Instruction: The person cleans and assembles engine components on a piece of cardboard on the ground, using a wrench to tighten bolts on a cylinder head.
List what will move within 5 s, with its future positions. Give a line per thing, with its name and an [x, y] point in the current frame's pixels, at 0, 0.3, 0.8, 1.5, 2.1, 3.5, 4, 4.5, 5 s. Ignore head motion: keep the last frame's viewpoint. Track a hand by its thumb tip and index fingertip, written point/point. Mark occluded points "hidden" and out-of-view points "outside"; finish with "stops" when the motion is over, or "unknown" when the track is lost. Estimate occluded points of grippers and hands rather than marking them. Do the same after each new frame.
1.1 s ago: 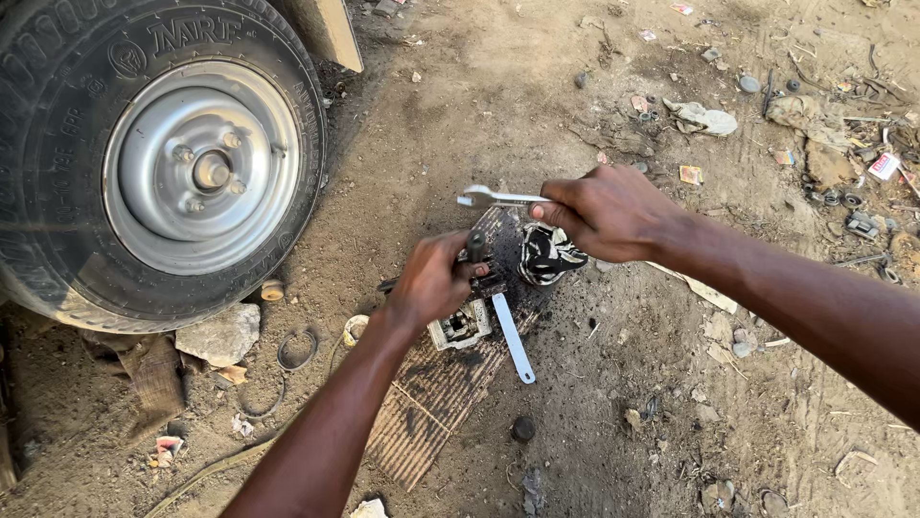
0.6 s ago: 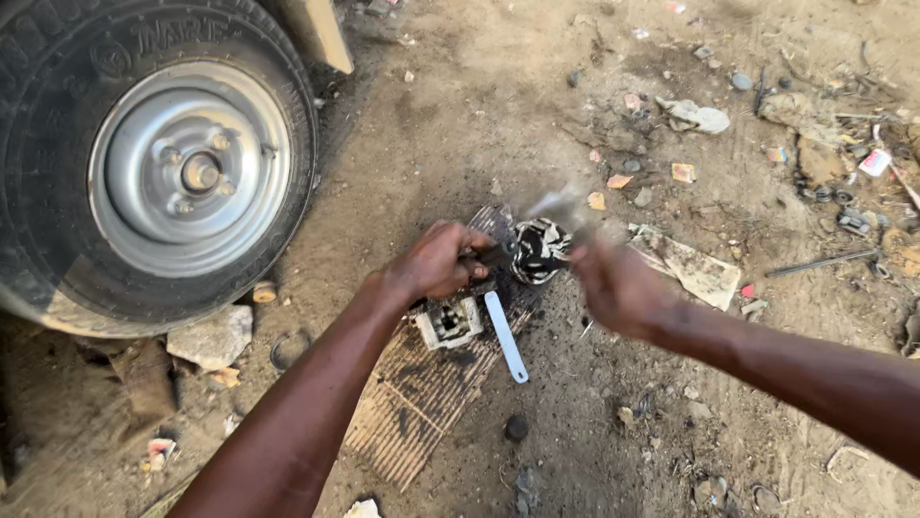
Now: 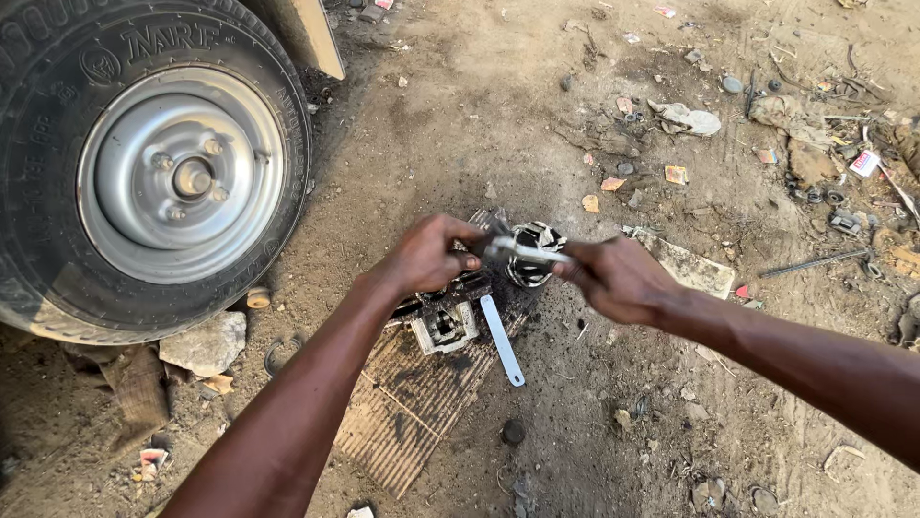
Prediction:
silver open-end wrench: [532, 255] [558, 218] [545, 170] [500, 217] [485, 249] [463, 250] [473, 199] [485, 178] [493, 184]
dark cylindrical metal tool: [482, 240] [482, 242] [481, 248] [477, 253] [468, 269] [459, 274] [464, 268] [464, 264] [471, 258]
left hand: [477, 265]/[491, 256] [482, 270]/[489, 258] [480, 279]/[484, 262] [480, 278]/[468, 248] [476, 279]/[466, 259] [460, 279]/[458, 253] [463, 287]/[474, 271] [464, 288]/[469, 273] [469, 285]/[478, 267]
right hand: [560, 268]/[569, 284] [579, 233]/[598, 259] [563, 204]/[562, 227] [552, 245]/[559, 265] [535, 268]/[555, 289] [503, 259]/[530, 280] [502, 217]/[512, 227] [518, 199]/[543, 242] [535, 207]/[552, 242]

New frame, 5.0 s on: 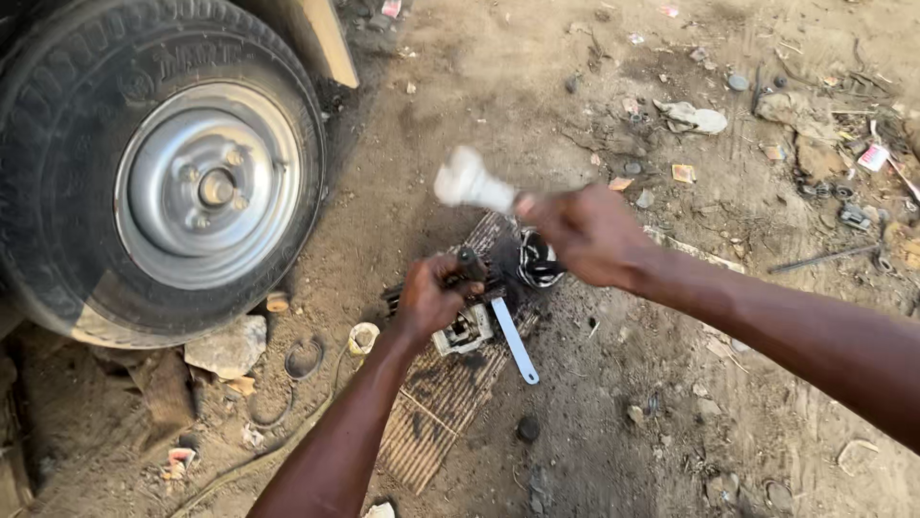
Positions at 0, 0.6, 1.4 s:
silver open-end wrench: [490, 193] [493, 170] [562, 204]
left hand: [470, 292]/[479, 273] [484, 293]/[481, 273] [465, 285]/[472, 255]
right hand: [531, 214]/[549, 247] [519, 191]/[549, 235] [572, 206]/[606, 243]

